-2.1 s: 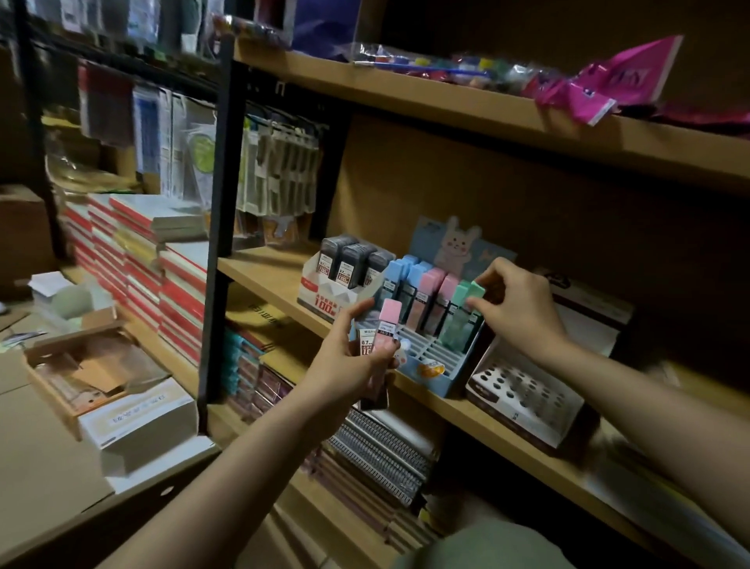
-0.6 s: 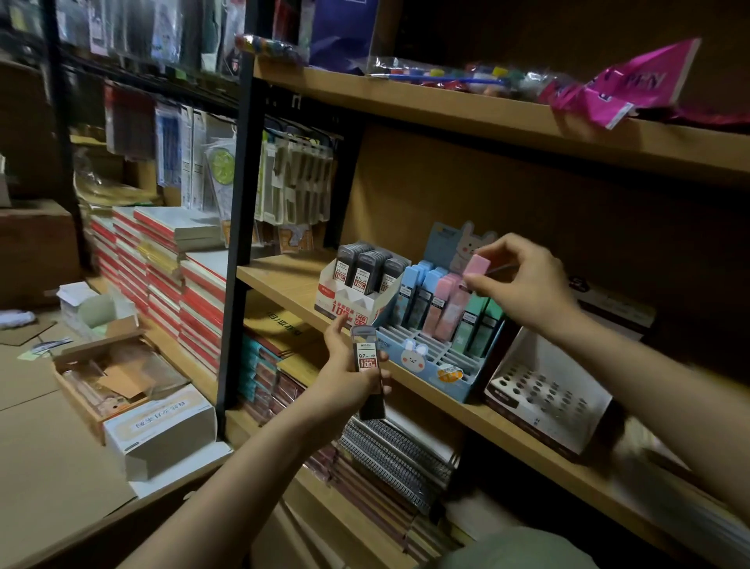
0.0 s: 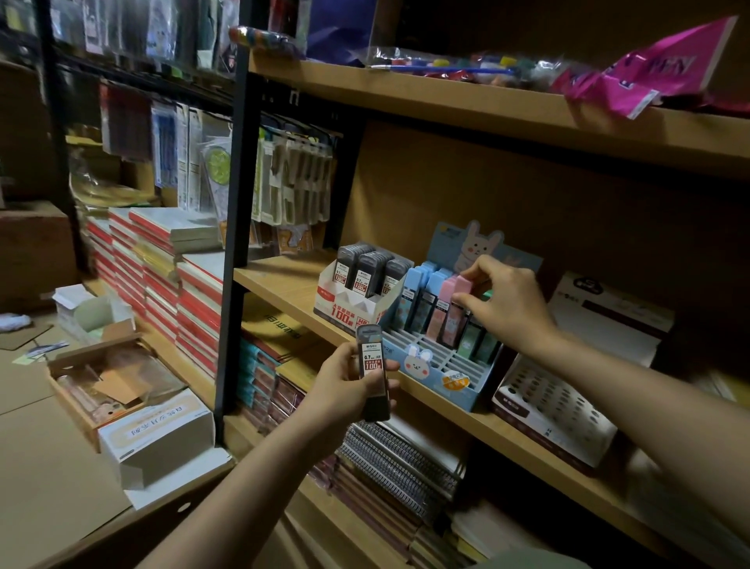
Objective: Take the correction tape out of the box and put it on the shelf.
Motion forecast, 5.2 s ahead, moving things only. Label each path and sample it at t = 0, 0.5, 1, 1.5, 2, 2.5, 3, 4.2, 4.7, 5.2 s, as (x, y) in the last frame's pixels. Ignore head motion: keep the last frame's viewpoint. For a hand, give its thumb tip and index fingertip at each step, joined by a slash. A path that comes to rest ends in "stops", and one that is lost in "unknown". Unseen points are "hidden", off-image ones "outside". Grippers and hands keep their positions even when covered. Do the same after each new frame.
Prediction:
black refill case with white label: (373, 371) (374, 368) (364, 355) (390, 247) (391, 277) (388, 285) stops
left hand: (378, 370)/(380, 347) (380, 370)/(382, 342) (365, 357)/(368, 341) (373, 328)/(322, 284) (386, 312)/(324, 264) (381, 310)/(327, 269) outside outside outside outside
right hand: (453, 298)/(461, 282) (457, 308)/(472, 290) (367, 329)/(371, 306) (395, 226)/(404, 215) (395, 260)/(396, 249) (391, 258)/(392, 245) (280, 531)/(273, 526) outside outside outside

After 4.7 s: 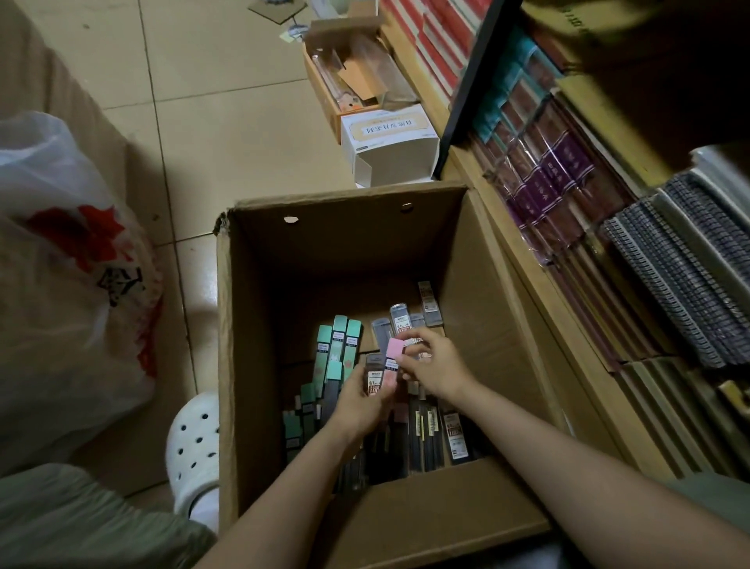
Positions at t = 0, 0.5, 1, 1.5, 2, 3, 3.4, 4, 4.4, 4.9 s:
black refill case with white label: (374, 379) (344, 361) (355, 320) (583, 89) outside outside outside outside outside outside
pink refill case: (391, 366) (356, 340) (371, 303) (664, 40) outside outside outside outside outside hidden
black refill case with white label: (383, 334) (378, 337) (404, 315) hidden hidden outside outside outside outside outside
left hand: (394, 373)/(388, 365) (361, 351)/(356, 346) (376, 313)/(366, 307) (705, 59)/(702, 38) outside outside outside outside outside outside
right hand: (399, 358)/(396, 339) (375, 352)/(388, 321) (408, 320)/(411, 264) unknown

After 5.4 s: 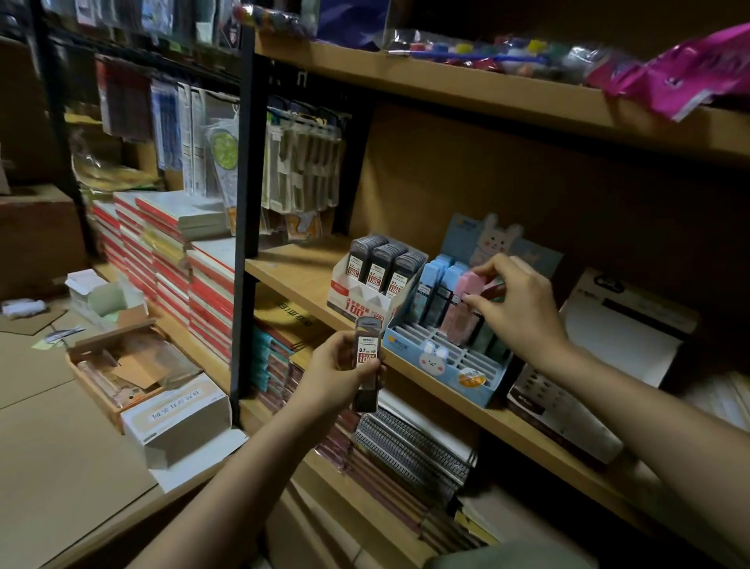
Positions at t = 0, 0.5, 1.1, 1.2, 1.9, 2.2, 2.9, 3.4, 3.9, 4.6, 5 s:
black refill case with white label: (367, 360) (373, 359) (385, 293) (400, 257) (402, 268) (396, 282) (399, 292) hidden hidden hidden hidden
left hand: (375, 360)/(374, 340) (381, 357)/(378, 335) (363, 338)/(356, 316) (362, 340)/(341, 311) (401, 315)/(337, 268) (395, 314)/(335, 269) outside outside outside outside outside
right hand: (465, 299)/(475, 280) (450, 306)/(459, 285) (395, 267)/(397, 253) (413, 230)/(418, 217) (406, 247)/(410, 240) (397, 262)/(402, 255) outside outside outside (295, 543)/(297, 491) (291, 541)/(293, 493)

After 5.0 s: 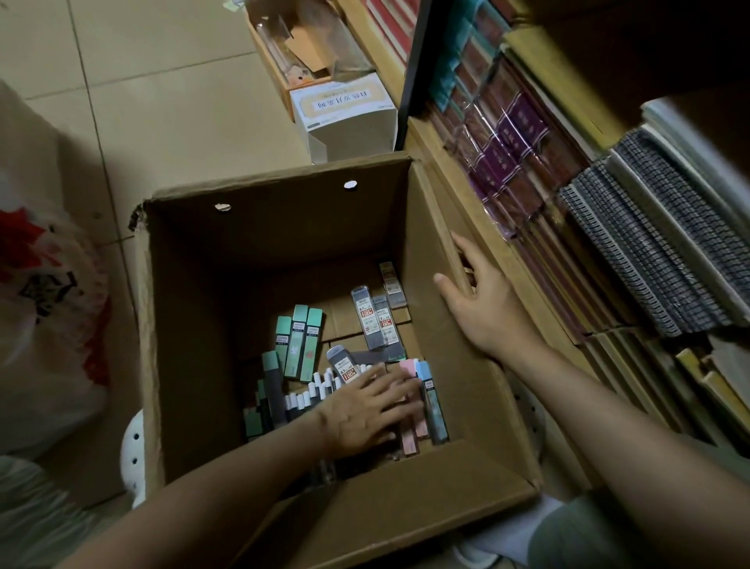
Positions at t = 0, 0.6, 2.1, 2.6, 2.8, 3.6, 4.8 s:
blue refill case: (431, 401) (373, 351) (305, 333) (300, 336) (301, 331) (321, 318) hidden
green refill case: hidden hidden (388, 337) (362, 342) (306, 341) (301, 316) outside
black refill case with white label: (345, 367) (351, 313) (344, 314) (344, 314) (344, 314) (344, 314) hidden
bunch of black pens with white caps: (319, 413) (336, 441) (359, 426) (359, 426) (359, 426) (359, 426) hidden
left hand: (399, 431)/(423, 396) (379, 409)/(392, 363) (360, 359)/(356, 331) (365, 357)/(358, 341) (311, 344)/(297, 335) (327, 329)/(317, 326) unknown
right hand: (435, 275)/(450, 228) (436, 274)/(452, 228) (373, 327)/(381, 311) (361, 333)/(366, 305) (375, 322)/(379, 300) (373, 325)/(379, 289) unknown

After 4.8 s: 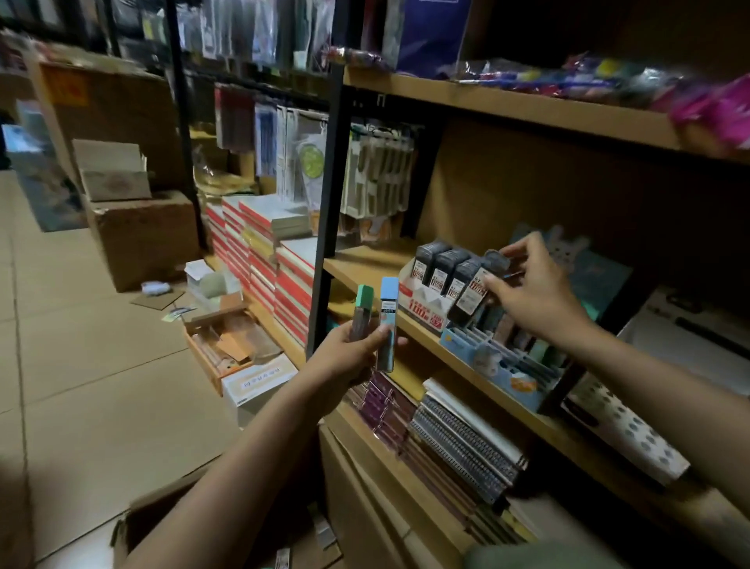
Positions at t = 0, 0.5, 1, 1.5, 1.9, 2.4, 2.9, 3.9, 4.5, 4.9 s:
blue refill case: (388, 321) (364, 312) (374, 319) (406, 328) (505, 319) (504, 289) (494, 303) stops
green refill case: (361, 317) (339, 306) (350, 311) (381, 317) (408, 328) (414, 331) (408, 327) (573, 324) (565, 333) (564, 337)
black refill case with white label: (475, 291) (428, 253) (415, 273) (406, 271) stops
left hand: (387, 325)/(395, 326) (368, 315)/(368, 320) (376, 319)/(378, 324) (410, 331)/(414, 338) (413, 328)/(428, 344) (414, 336)/(426, 332) (407, 336)/(418, 329) (494, 378)/(496, 337) (484, 388)/(491, 344) (481, 389)/(491, 344)
right hand: (480, 277)/(500, 256) (434, 239)/(444, 225) (416, 261)/(424, 246) (419, 301)/(427, 278) (503, 313)/(522, 287) (501, 282)/(519, 263) (494, 296)/(509, 283) (589, 305)/(597, 291) (578, 320)/(586, 312) (575, 331)/(586, 322)

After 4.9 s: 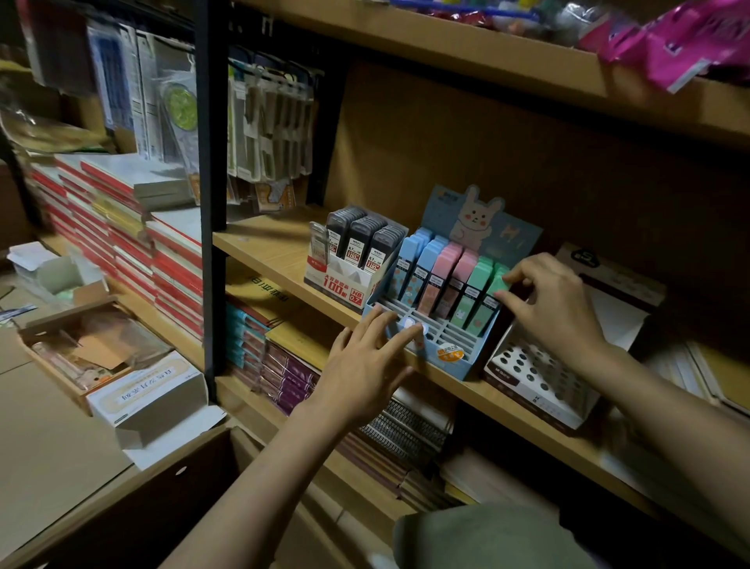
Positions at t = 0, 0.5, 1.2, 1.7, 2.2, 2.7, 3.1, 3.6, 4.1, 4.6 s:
green refill case: (489, 302) (478, 319) hidden hidden hidden hidden hidden hidden hidden hidden
left hand: (410, 366)/(417, 316) (404, 363)/(405, 307) (364, 283)/(316, 241) (353, 310)/(318, 261) outside outside outside outside outside outside
right hand: (496, 294)/(506, 285) (435, 246)/(437, 239) (328, 216)/(335, 217) (345, 244)/(341, 225) outside outside outside outside outside outside

